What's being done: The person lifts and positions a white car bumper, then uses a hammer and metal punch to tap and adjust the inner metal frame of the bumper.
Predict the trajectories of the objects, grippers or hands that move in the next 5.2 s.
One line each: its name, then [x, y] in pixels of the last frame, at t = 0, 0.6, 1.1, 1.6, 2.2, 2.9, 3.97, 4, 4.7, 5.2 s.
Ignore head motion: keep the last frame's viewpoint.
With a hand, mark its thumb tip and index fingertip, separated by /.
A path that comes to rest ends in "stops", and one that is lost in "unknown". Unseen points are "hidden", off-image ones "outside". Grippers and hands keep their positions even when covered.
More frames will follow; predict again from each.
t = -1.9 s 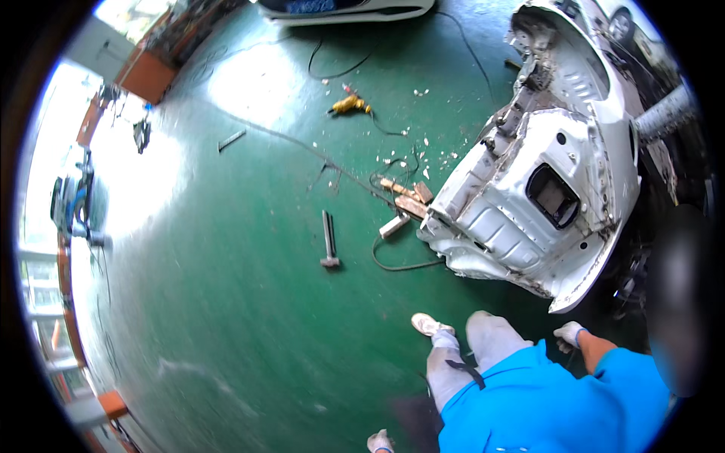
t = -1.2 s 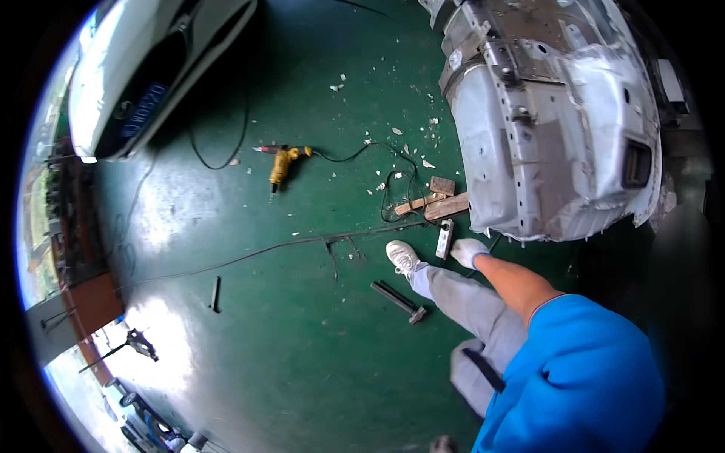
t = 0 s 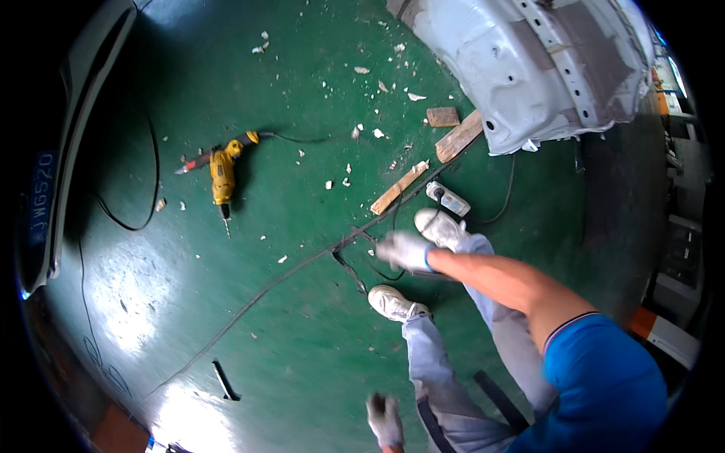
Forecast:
white car body quarter panel: [538, 62] [538, 62] [538, 62] [538, 62] [538, 62] [538, 62] outside outside outside outside
yellow electric drill: [223, 170] [292, 148] [340, 294] [378, 321] stops
thin black drill cord: [379, 251] [565, 345] [509, 411] [613, 206] stops
white power strip: [449, 199] [435, 255] [446, 248] stops
left hand: [390, 398]/[376, 392] [348, 293]/[367, 291] [424, 408]/[417, 409] [467, 392]/[465, 391] [611, 270]/[605, 276] [606, 160]/[599, 170] [648, 95]/[638, 93] [647, 95]/[637, 93] [642, 81]/[637, 89] [633, 82]/[627, 84]
right hand: [379, 249]/[389, 257] [528, 410]/[528, 405] [577, 307]/[569, 301] [582, 339]/[581, 339] [625, 263]/[625, 265] [652, 174]/[650, 177] [600, 13]/[594, 21] [599, 10]/[593, 18] outside outside

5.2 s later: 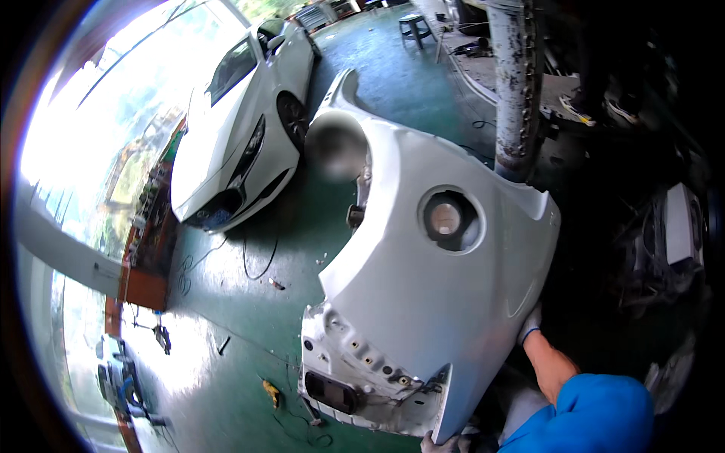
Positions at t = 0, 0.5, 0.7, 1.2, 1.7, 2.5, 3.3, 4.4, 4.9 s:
white car body quarter panel: [413, 277] [409, 276] [405, 265] [410, 257] [435, 253] [470, 258] [464, 266] [398, 259] [390, 274]
left hand: [456, 435]/[431, 429] [450, 432]/[419, 430] [452, 418]/[419, 423] [460, 406]/[429, 408] [464, 420]/[428, 407] [302, 316]/[296, 302] [320, 266]/[339, 275] [304, 294]/[316, 297] [306, 300]/[316, 305]
right hand: [533, 293]/[515, 288] [528, 292]/[512, 296] [530, 288]/[512, 293] [529, 264]/[520, 261] [534, 264]/[526, 264] [573, 268]/[576, 278] [594, 286]/[605, 289] [373, 358]/[407, 366] [344, 396]/[372, 403]

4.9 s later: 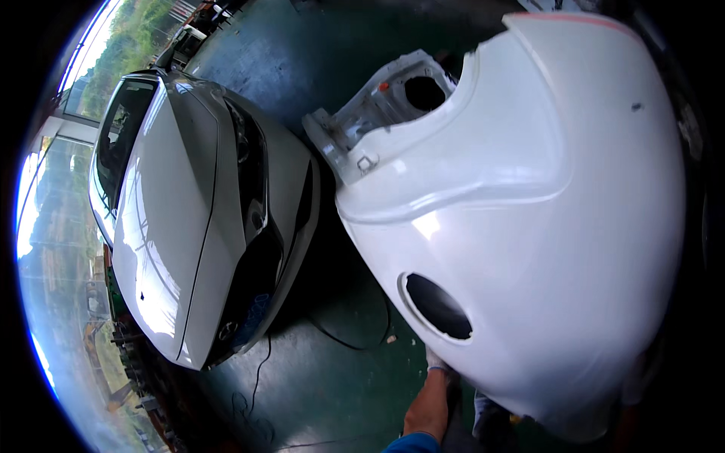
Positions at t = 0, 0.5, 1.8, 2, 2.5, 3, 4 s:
white car body quarter panel: [515, 226] [490, 244] [597, 299] [617, 319] [607, 315] [615, 276] [536, 289]
left hand: [430, 334]/[445, 329] [412, 339]/[425, 332] [341, 314]/[339, 278] [512, 237]/[407, 165] [455, 146]/[381, 142] [385, 144]/[371, 148] [515, 174]/[503, 187]
right hand: [647, 346]/[657, 326] [611, 374]/[625, 355] [561, 382]/[576, 366] [565, 379]/[575, 366] [576, 375]/[580, 358] [612, 368]/[598, 363] [633, 346]/[624, 337]

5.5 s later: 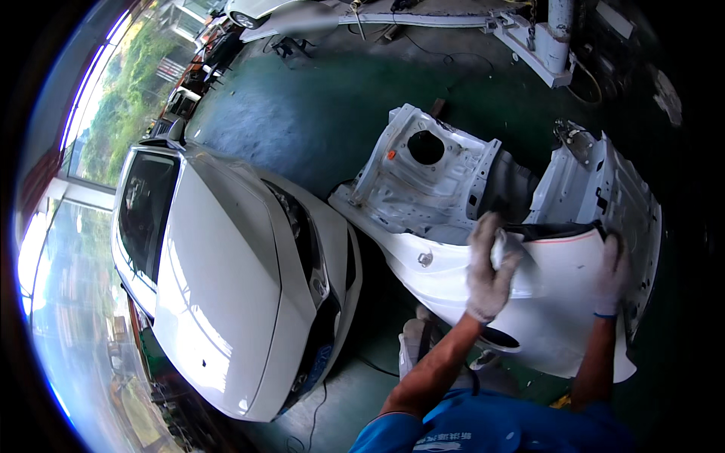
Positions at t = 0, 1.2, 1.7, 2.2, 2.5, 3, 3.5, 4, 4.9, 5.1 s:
white car body quarter panel: [504, 243] [452, 220] [454, 191] [452, 212] [447, 205] [448, 211] [448, 227] [466, 233] [440, 214] [432, 214]
left hand: [509, 249]/[494, 219] [367, 233]/[371, 242] [382, 244]/[395, 256] [390, 270]/[399, 268] [387, 254]/[399, 258] [391, 266]/[403, 267] [389, 247]/[405, 251] [390, 248]/[408, 261] stops
right hand: [615, 240]/[611, 230] [660, 373]/[671, 371] [476, 157]/[489, 154] [468, 206]/[481, 206] [466, 203]/[475, 211] [471, 204]/[480, 209] [490, 201]/[497, 205] [502, 203]/[518, 211] [408, 225]/[412, 223] [406, 224]/[409, 226]

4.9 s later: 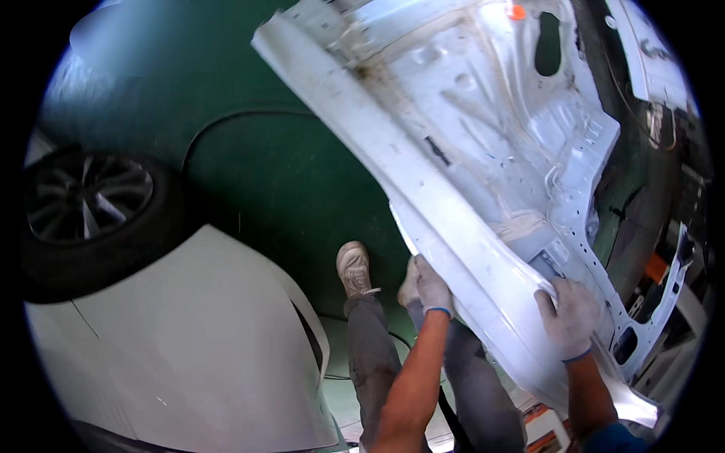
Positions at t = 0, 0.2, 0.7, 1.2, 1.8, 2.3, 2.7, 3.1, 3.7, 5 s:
white car body quarter panel: [498, 181] [481, 184] [510, 168] [521, 141] [535, 171] [523, 190] [507, 185] [512, 196] [589, 272] [589, 272]
thick black cable: [249, 112] [249, 112] [249, 112] [266, 110] [335, 166] [339, 220] [329, 205] [382, 342] stops
left hand: [419, 254]/[434, 256] [407, 253]/[422, 250] [421, 257]/[435, 249] [446, 269]/[454, 270] [475, 275]/[477, 272] [444, 268]/[447, 268] [433, 265]/[436, 265] [437, 280]/[449, 282] [424, 312]/[425, 312] [637, 410]/[648, 410]
right hand: [545, 292]/[555, 289] [543, 291]/[550, 297] [476, 253]/[474, 229] [349, 143]/[345, 120] [415, 260]/[421, 260] [404, 271]/[409, 257] [391, 273]/[392, 264] [457, 374]/[449, 359] [519, 393]/[513, 390] [400, 389]/[395, 384]

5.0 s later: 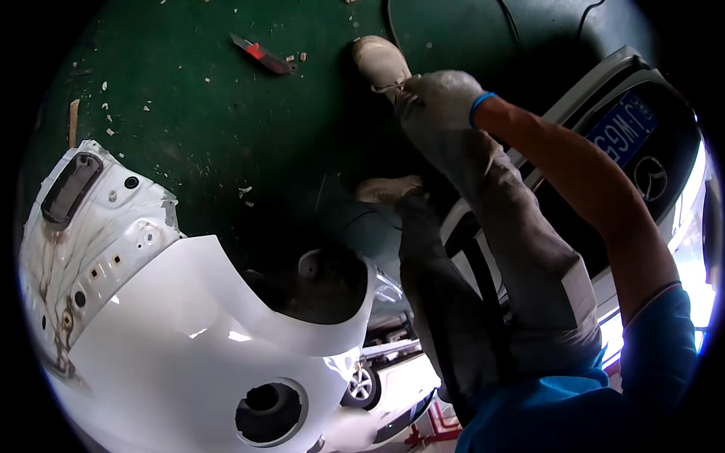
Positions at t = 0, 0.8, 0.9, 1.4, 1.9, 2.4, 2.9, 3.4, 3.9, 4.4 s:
white car body quarter panel: [187, 323] [187, 323] [187, 323] [252, 271] [262, 214] [250, 243] [316, 274] [280, 290] [265, 288] [245, 290]
thick black cable: [391, 23] [391, 23] [391, 23] [391, 23] [391, 23] [369, 181] [372, 189] [368, 195] [367, 208] [376, 218]
left hand: outside outside outside [368, 241]/[370, 232] [319, 196]/[319, 192] [325, 214]/[329, 210] [332, 219]/[332, 214] [303, 217]/[302, 215] [295, 218]/[294, 218] [303, 212]/[303, 210]
right hand: [418, 108]/[416, 96] [353, 290]/[350, 273] [331, 279]/[328, 262] [319, 285]/[312, 268] [294, 315]/[283, 290] [297, 345]/[298, 322] [310, 373]/[314, 367] [324, 376]/[318, 367] [334, 367]/[328, 362] [325, 347]/[325, 358]

